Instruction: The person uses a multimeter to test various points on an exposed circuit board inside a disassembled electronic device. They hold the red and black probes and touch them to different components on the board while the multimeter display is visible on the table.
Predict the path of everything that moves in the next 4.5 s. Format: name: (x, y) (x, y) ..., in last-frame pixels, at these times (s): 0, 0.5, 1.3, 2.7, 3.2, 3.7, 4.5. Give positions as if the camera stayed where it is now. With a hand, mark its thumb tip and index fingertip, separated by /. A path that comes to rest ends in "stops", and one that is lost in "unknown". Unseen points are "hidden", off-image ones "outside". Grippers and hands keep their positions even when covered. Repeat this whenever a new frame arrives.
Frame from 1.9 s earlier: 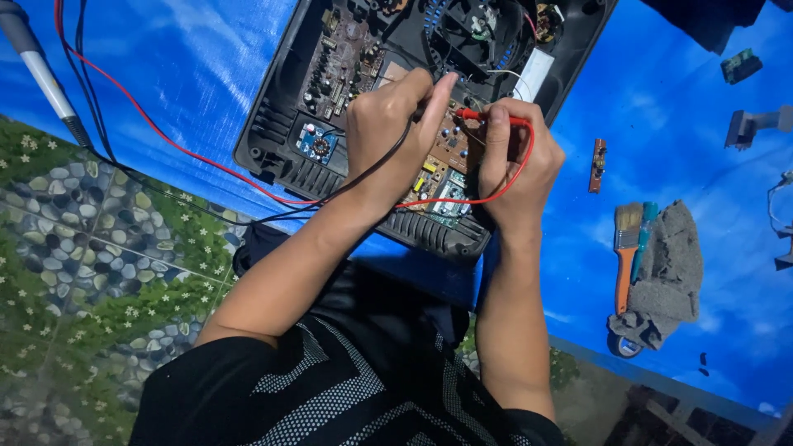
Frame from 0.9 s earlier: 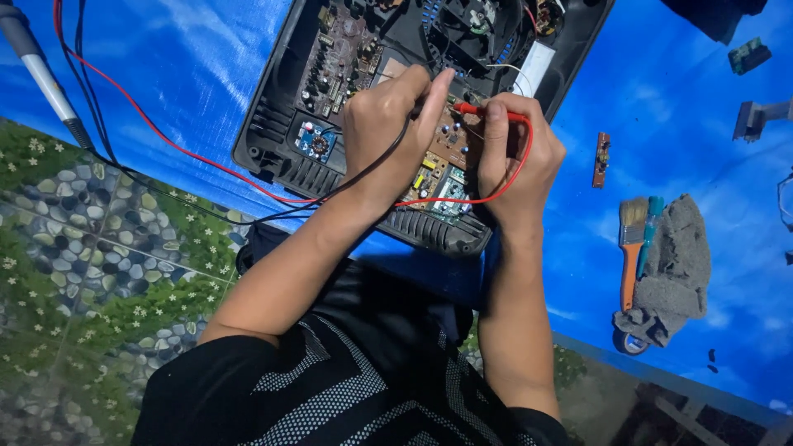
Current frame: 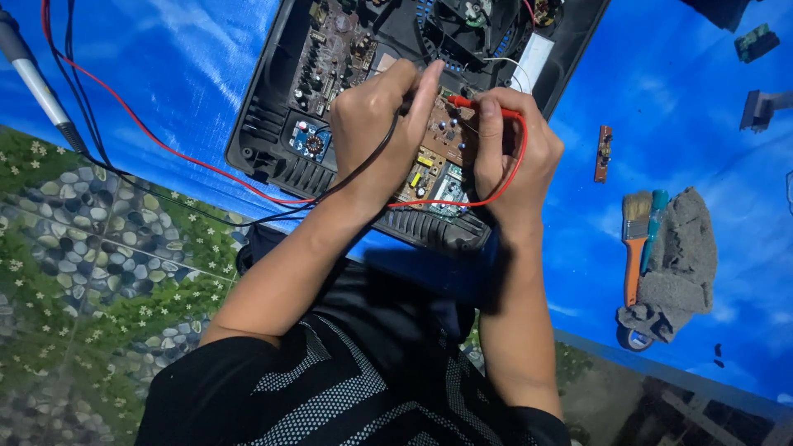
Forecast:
right hand: (491, 100)/(479, 104) (485, 102)/(475, 101) (485, 103)/(475, 101) (481, 104)/(473, 100) (477, 106)/(471, 100) stops

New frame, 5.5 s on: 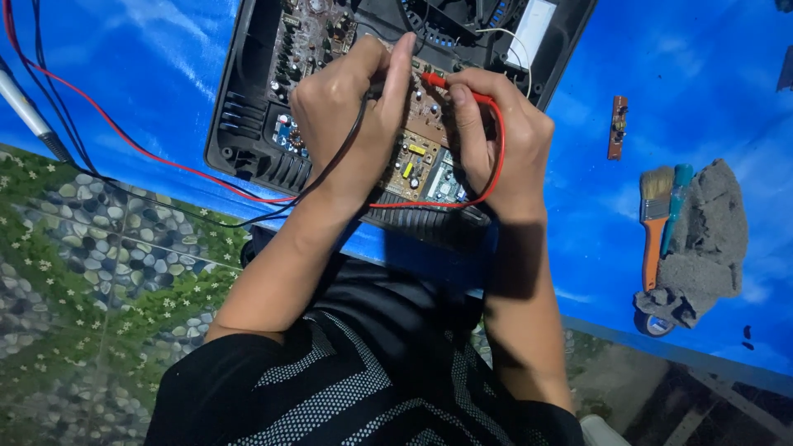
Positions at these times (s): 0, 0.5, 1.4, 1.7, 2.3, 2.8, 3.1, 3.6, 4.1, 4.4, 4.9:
black multimeter probe: (374, 89) (374, 87) (375, 87) (376, 86) (379, 85) (378, 84) (377, 85) (375, 87) (375, 83) (377, 81) (379, 74)

